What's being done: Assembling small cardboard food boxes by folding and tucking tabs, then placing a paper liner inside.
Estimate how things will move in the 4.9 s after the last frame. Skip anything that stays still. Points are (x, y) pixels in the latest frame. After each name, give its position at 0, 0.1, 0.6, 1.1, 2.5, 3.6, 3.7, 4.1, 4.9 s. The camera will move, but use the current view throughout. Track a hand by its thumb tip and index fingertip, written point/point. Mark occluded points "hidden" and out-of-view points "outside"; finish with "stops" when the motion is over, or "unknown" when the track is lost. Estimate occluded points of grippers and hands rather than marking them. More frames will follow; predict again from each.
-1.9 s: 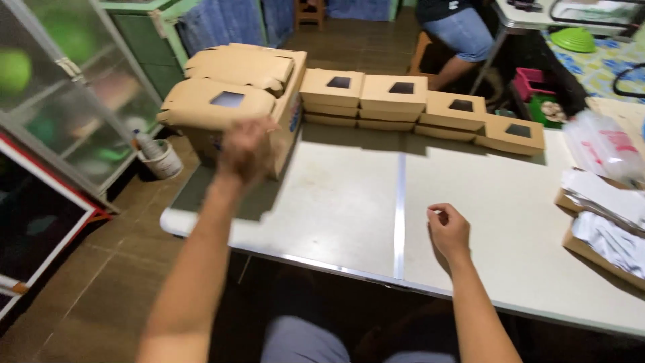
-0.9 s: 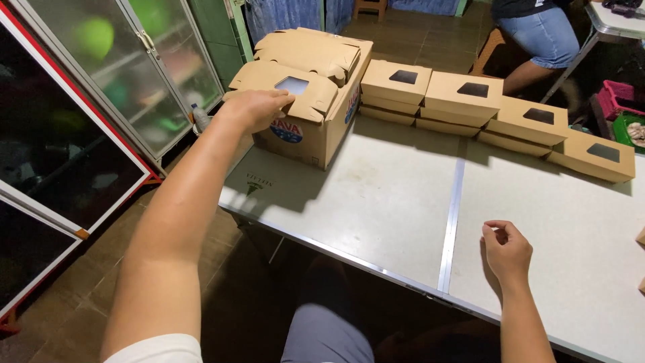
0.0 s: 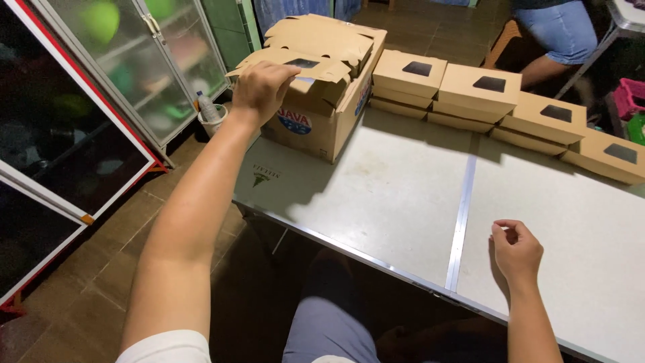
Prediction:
brown cardboard food box with window: (300, 56) (309, 50) (471, 43) (503, 197) (465, 241) (502, 238) (501, 232) (517, 227) (509, 225)
left hand: (293, 73)/(299, 71) (299, 59)/(308, 56) (414, 3)/outside (405, 168)/(396, 152) (428, 195)/(423, 187) (419, 205)/(428, 189) (396, 198)/(419, 183) (424, 223)/(432, 219) (430, 219)/(439, 213)
right hand: (497, 227)/(493, 228) (497, 227)/(493, 228) (491, 229)/(493, 226) (564, 254)/(580, 251) (516, 225)/(523, 219) (446, 225)/(449, 218) (455, 227)/(454, 218) (474, 234)/(468, 221) (462, 222)/(455, 214)

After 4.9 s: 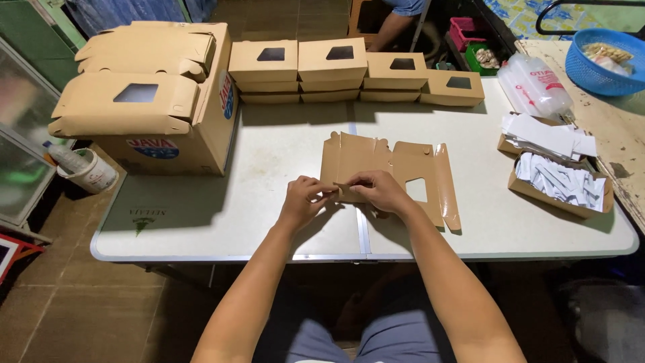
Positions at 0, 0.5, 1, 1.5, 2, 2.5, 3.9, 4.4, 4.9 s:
brown cardboard food box with window: (389, 179) (389, 180) (389, 180) (391, 180) (389, 178) (378, 174) (407, 158) (393, 154) (357, 160)
left hand: (330, 197)/(335, 189) (332, 198)/(331, 190) (332, 198)/(327, 183) (331, 200)/(330, 192) (339, 199)/(337, 192) (331, 191)/(326, 193) (369, 184)/(372, 189) (368, 183)/(371, 187) (366, 189)/(364, 178)
right hand: (353, 191)/(346, 186) (352, 188)/(344, 183) (353, 192)/(343, 187) (354, 195)/(343, 188) (350, 196)/(344, 188) (374, 223)/(378, 195) (406, 163)/(418, 156) (380, 174)/(408, 152) (388, 177)/(400, 161)

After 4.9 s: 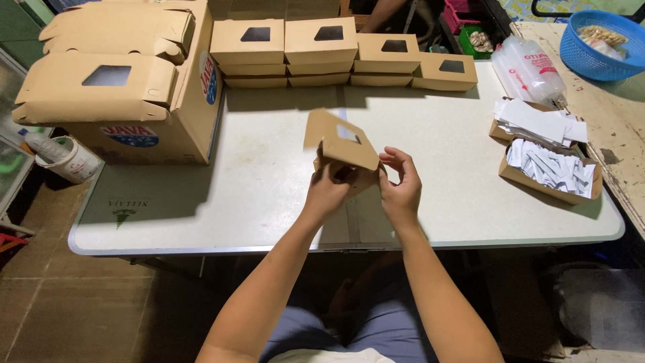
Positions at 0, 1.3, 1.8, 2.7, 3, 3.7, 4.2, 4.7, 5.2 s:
brown cardboard food box with window: (345, 149) (344, 147) (366, 156) (337, 170) (329, 160) (331, 154) (334, 151) (336, 158) (342, 158)
left hand: (353, 179)/(352, 167) (353, 181)/(360, 148) (302, 151)/(306, 143) (304, 170)/(305, 171) (304, 172)/(302, 167) (319, 184)/(304, 164) (317, 173)/(268, 150) (311, 187)/(297, 182) (315, 169)/(299, 167)
right hand: (376, 166)/(388, 150) (366, 180)/(374, 160) (409, 160)/(406, 171) (326, 216)/(328, 205) (343, 209)/(341, 198) (335, 226)/(331, 197) (352, 212)/(339, 199) (348, 203)/(341, 195) (347, 187)/(343, 185)

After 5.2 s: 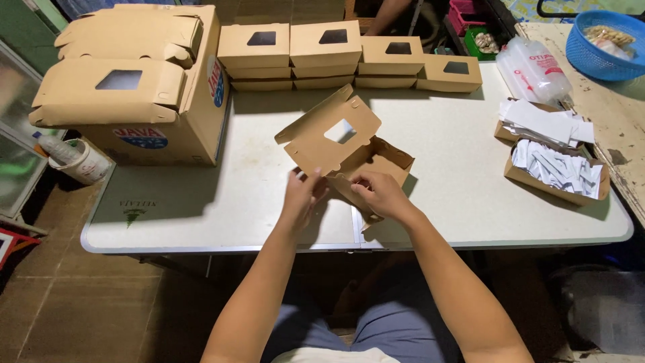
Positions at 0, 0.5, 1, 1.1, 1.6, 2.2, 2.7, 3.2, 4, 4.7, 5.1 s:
brown cardboard food box with window: (348, 156) (346, 156) (359, 154) (359, 153) (361, 151) (364, 151) (369, 156) (369, 160) (392, 138) (386, 140) (384, 149)
left hand: (321, 167)/(306, 166) (332, 167)/(332, 171) (351, 179)/(337, 181) (350, 179)/(338, 178) (344, 177)/(335, 172) (349, 187)/(339, 178) (343, 186)/(340, 176) (341, 186)/(338, 176) (358, 184)/(360, 187) (354, 177)/(349, 184) (349, 176)/(344, 182)
right hand: (352, 186)/(348, 183) (359, 182)/(355, 181) (352, 183)/(351, 183) (353, 183)/(351, 183) (354, 182)/(350, 185) (354, 181)/(350, 179) (351, 181)/(345, 176) (354, 224)/(351, 194) (376, 163)/(373, 161) (370, 162)/(367, 160) (367, 163)/(365, 164)

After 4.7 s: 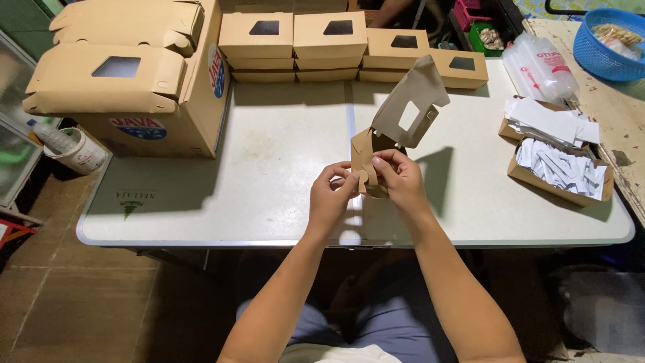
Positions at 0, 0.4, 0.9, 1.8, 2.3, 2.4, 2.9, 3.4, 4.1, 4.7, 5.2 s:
brown cardboard food box with window: (391, 136) (389, 146) (385, 163) (367, 172) (365, 169) (364, 168) (360, 180) (357, 183) (356, 182) (358, 189) (364, 189)
left hand: (357, 174)/(353, 180) (353, 172)/(347, 178) (356, 179)/(346, 163) (329, 167)/(337, 166) (324, 161)/(329, 170) (325, 161)/(331, 171) (315, 154)/(321, 156) (313, 155)/(319, 150) (300, 154)/(310, 145) (301, 154)/(309, 155) (310, 156)/(313, 160)
right hand: (374, 159)/(371, 157) (371, 160)/(369, 160) (365, 160)/(370, 164) (345, 224)/(349, 207) (346, 227)/(326, 210) (345, 226)/(335, 212) (359, 180)/(360, 161) (401, 146)/(410, 134) (310, 130)/(313, 130) (320, 148)/(334, 137) (316, 156)/(328, 138)

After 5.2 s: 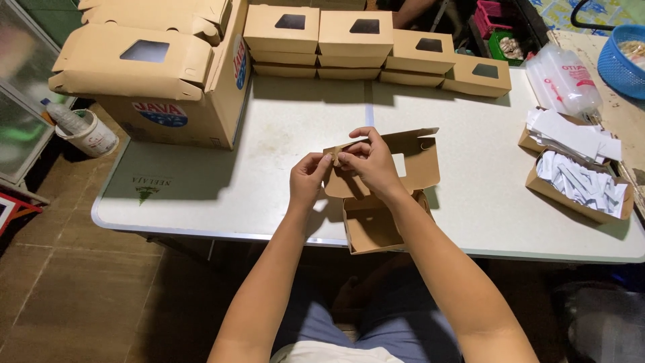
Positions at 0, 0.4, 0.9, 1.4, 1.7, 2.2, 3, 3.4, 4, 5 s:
left hand: (330, 156)/(333, 159) (329, 154)/(332, 158) (332, 157)/(332, 160) (330, 158)/(330, 165) (329, 157)/(329, 165) (331, 157)/(330, 167) (331, 157)/(330, 156) (332, 156)/(332, 146) (333, 155)/(337, 147) (336, 157)/(325, 129)
right hand: (338, 156)/(351, 138) (339, 155)/(349, 138) (340, 160)/(349, 139) (341, 160)/(338, 144) (339, 159)/(341, 141) (338, 162)/(339, 143) (335, 164)/(344, 153) (337, 167)/(337, 160) (331, 163)/(336, 161) (417, 155)/(421, 148)

